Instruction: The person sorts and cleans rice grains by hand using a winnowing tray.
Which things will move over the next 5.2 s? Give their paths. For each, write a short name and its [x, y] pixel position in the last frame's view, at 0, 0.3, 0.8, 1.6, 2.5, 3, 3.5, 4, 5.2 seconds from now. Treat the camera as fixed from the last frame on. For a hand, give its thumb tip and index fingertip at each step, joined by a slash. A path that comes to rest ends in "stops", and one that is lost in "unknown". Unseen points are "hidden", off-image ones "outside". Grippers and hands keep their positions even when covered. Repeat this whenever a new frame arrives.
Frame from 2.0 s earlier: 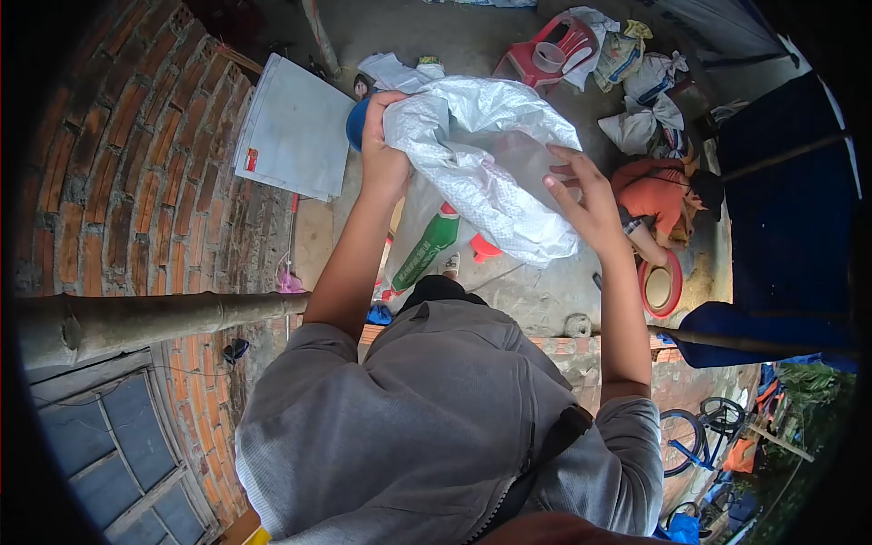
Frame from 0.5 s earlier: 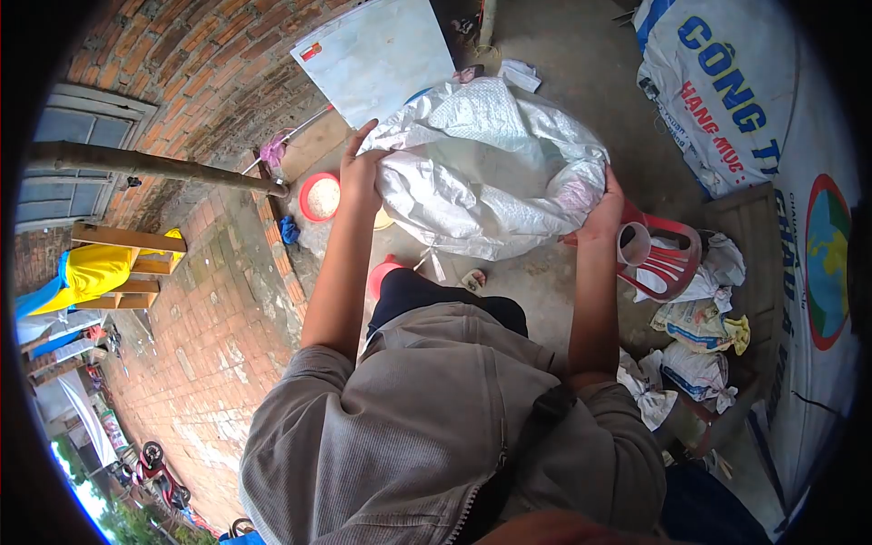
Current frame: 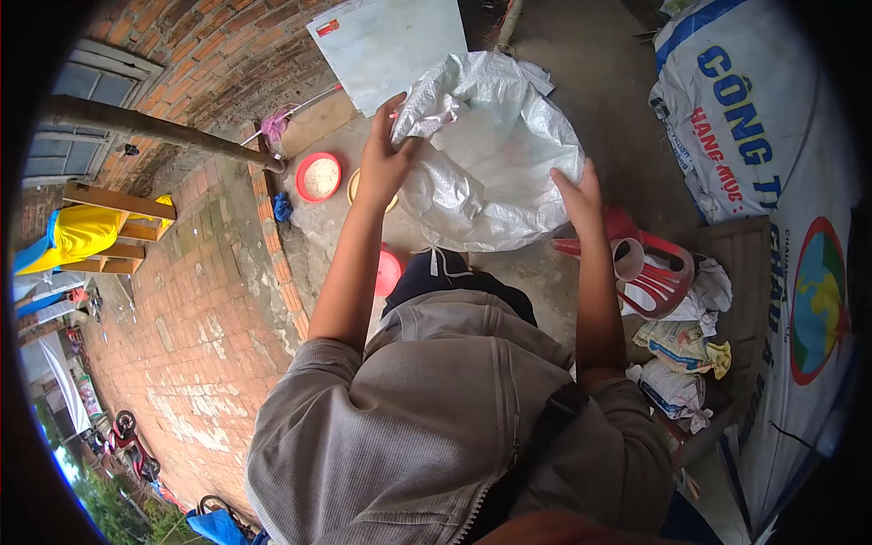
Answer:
white woven sack with green print: [484, 153] [454, 117] [418, 82] [407, 88] [392, 82] [375, 59] [408, 64] [353, 92] [331, 122]
left hand: [418, 136]/[405, 96] [375, 108]/[369, 71] [340, 86]/[339, 55] unknown
right hand: [556, 171]/[567, 157] [533, 135]/[524, 117] [503, 79]/[497, 62] [434, 46]/[429, 29] [444, 68]/[429, 41] [430, 56]/[414, 49] [476, 56]/[468, 20] [452, 31]/[432, 2] [384, 85]/[361, 68]

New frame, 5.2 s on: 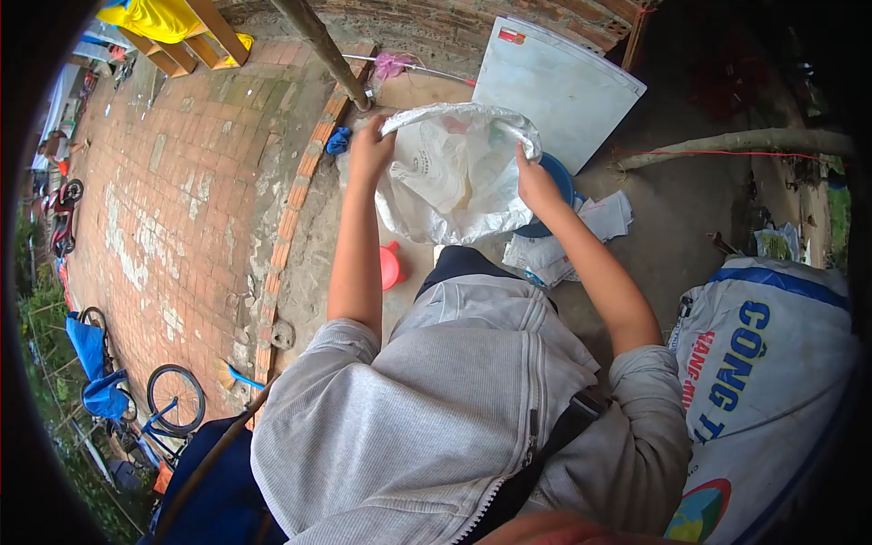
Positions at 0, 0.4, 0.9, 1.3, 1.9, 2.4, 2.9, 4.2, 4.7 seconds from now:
white woven sack with green print: [456, 173] [461, 167] [482, 167] [479, 168] [490, 180] [491, 178] [473, 180] [431, 177] [431, 177]
blue plastic basin: [550, 191] [550, 191] [550, 191] [550, 191] [550, 191] [550, 191] [550, 191] [532, 194] [556, 192]
left hand: [393, 131]/[390, 117] [419, 142]/[410, 123] [441, 151]/[437, 114] [433, 138]/[435, 103] [461, 153]/[457, 112] [531, 215]/[536, 192] [547, 224]/[538, 204] [508, 210]/[497, 213] [522, 220]/[520, 218]
right hand: [525, 177]/[521, 142] [506, 198]/[508, 166] [513, 207]/[517, 202] [514, 218]/[522, 207] [528, 224]/[542, 212] [534, 229]/[540, 216] [566, 247]/[560, 236] [575, 232]/[572, 233] [586, 249]/[587, 255]

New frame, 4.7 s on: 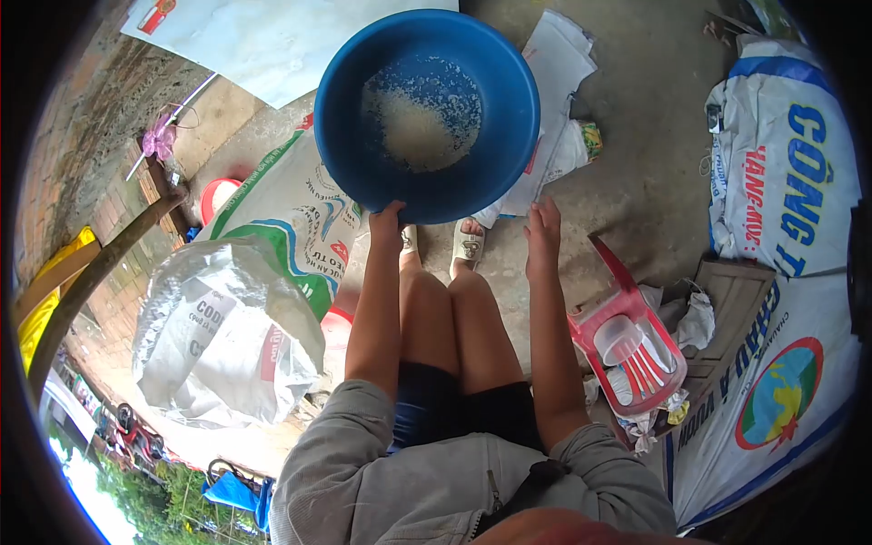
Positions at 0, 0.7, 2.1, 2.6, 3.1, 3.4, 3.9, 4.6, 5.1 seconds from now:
white woven sack with green print: [259, 286] [259, 286] [245, 250] [255, 242] [233, 262] [234, 253] [243, 250] [280, 252] [238, 260]
blue plastic basin: [426, 117] [520, 405] hidden hidden hidden hidden hidden hidden hidden
left hand: [406, 207]/[403, 202] [373, 486]/[374, 472] [157, 516]/[151, 515] [147, 525]/[133, 531] [166, 511]/[156, 507] [150, 524]/[139, 531] [132, 508]/[114, 516] unknown
right hand: [536, 205]/[548, 198] [732, 352]/[719, 320] [243, 301]/[256, 283] [231, 289]/[249, 257] [232, 317]/[170, 282] [217, 292]/[176, 248] [216, 289]/[188, 230] [238, 239]/[199, 204] [229, 319]/[173, 259]

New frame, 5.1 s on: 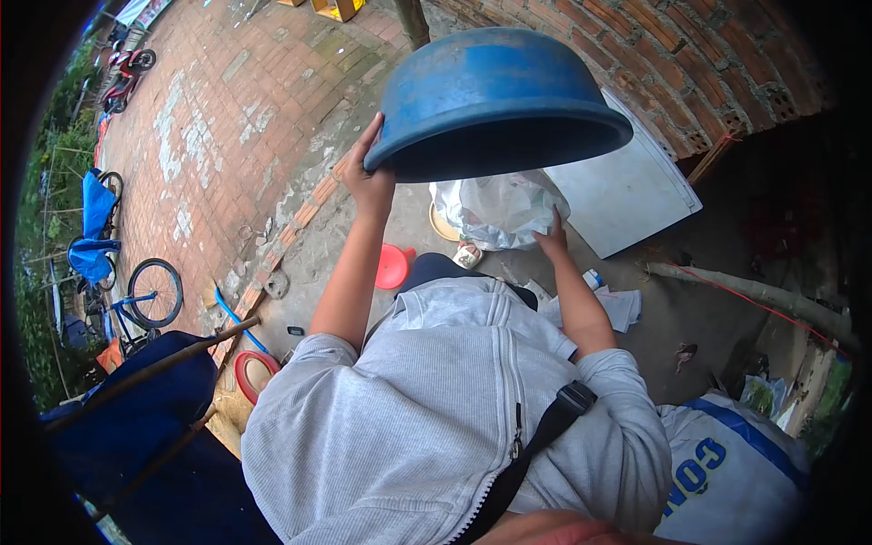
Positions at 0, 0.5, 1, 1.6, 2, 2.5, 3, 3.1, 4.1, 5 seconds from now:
white woven sack with green print: [501, 210] [507, 214] [508, 253] [488, 277] [517, 324] [586, 342] [592, 300] [589, 297] [556, 293] [578, 302]
blue plastic basin: [496, 106] [411, 100] [477, 107] [576, 206] [501, 253] [375, 235] [431, 229] [434, 231] [460, 226] [460, 226]
left hand: [385, 141]/[377, 117] [360, 161]/[355, 159] [415, 141]/[410, 134] [501, 197]/[499, 195] [409, 276]/[408, 266] [333, 285]/[329, 278] [406, 239]/[407, 240] [413, 241]/[409, 244] [461, 252]/[462, 253] [285, 445]/[331, 498]
right hand: [532, 232]/[555, 204] [541, 248]/[547, 226] [541, 293]/[553, 277] [516, 326]/[534, 313] [530, 312]/[543, 297] [620, 370]/[646, 356] [598, 357]/[619, 353] [585, 353]/[605, 350] [543, 341]/[556, 342] [562, 354]/[568, 355]

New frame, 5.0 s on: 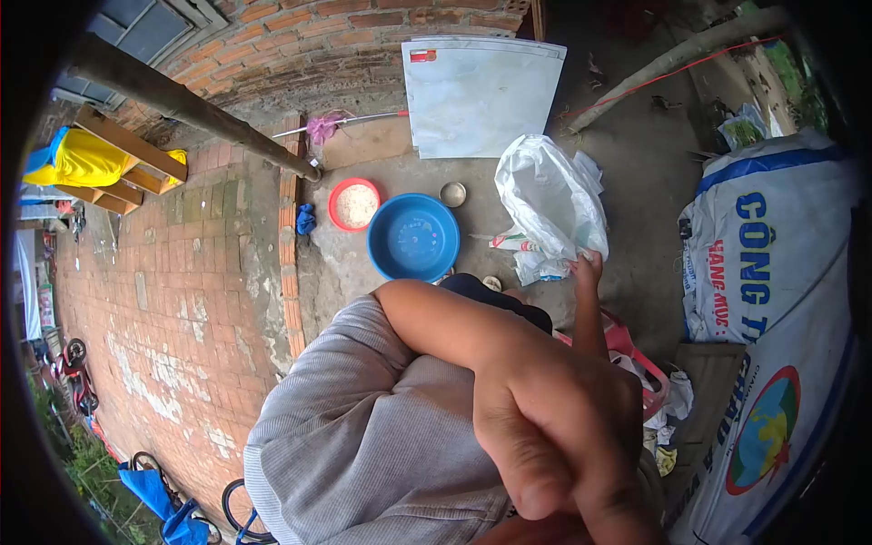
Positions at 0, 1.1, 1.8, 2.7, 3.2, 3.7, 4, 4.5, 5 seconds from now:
white woven sack with green print: [550, 204] [537, 189] [542, 191] [497, 207] [502, 220] [514, 233] [509, 234] [531, 230] [524, 258]
left hand: outside [461, 137]/[473, 132] [493, 200]/[496, 206] [401, 158]/[410, 159] [417, 181]/[421, 191] [403, 177]/[408, 189] [396, 192]/[397, 190] [432, 209]/[433, 211] [525, 227]/[527, 225]
right hand: [578, 252]/[583, 248] [608, 250]/[605, 241] [598, 227]/[587, 222] [589, 246]/[577, 231] [596, 263]/[595, 236] [631, 269]/[640, 256] [613, 268]/[618, 254] [636, 240]/[639, 241] [575, 241]/[570, 212]

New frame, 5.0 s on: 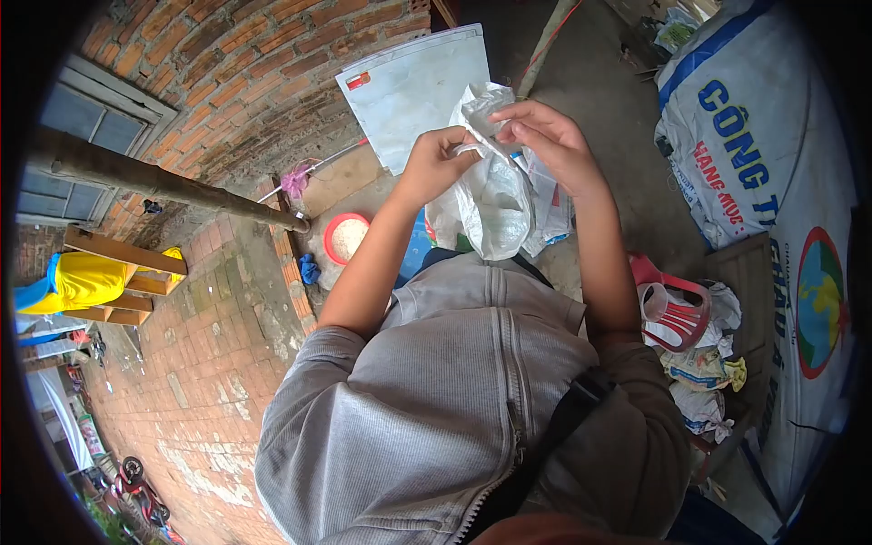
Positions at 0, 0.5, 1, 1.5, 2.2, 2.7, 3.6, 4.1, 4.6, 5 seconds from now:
white woven sack with green print: [484, 177] [464, 157] [478, 149] [502, 132] [442, 118] [491, 135] [586, 115] [601, 121] [590, 131] [568, 136]
left hand: [477, 155]/[478, 153] [444, 117]/[448, 111] [492, 92]/[493, 89] [451, 211]/[443, 123] [434, 122]/[452, 118] [468, 142]/[483, 129] [583, 147]/[552, 83] [587, 159]/[553, 103] [594, 163]/[579, 123] [561, 150]/[550, 120]
right hand: [513, 133]/[499, 114] [513, 203]/[543, 123] [469, 166]/[477, 139] [504, 149]/[512, 131] [527, 157]/[546, 126] [497, 203]/[502, 143] [586, 135]/[586, 118] [610, 134]/[612, 119] [588, 166]/[582, 139] [590, 154]/[569, 129]

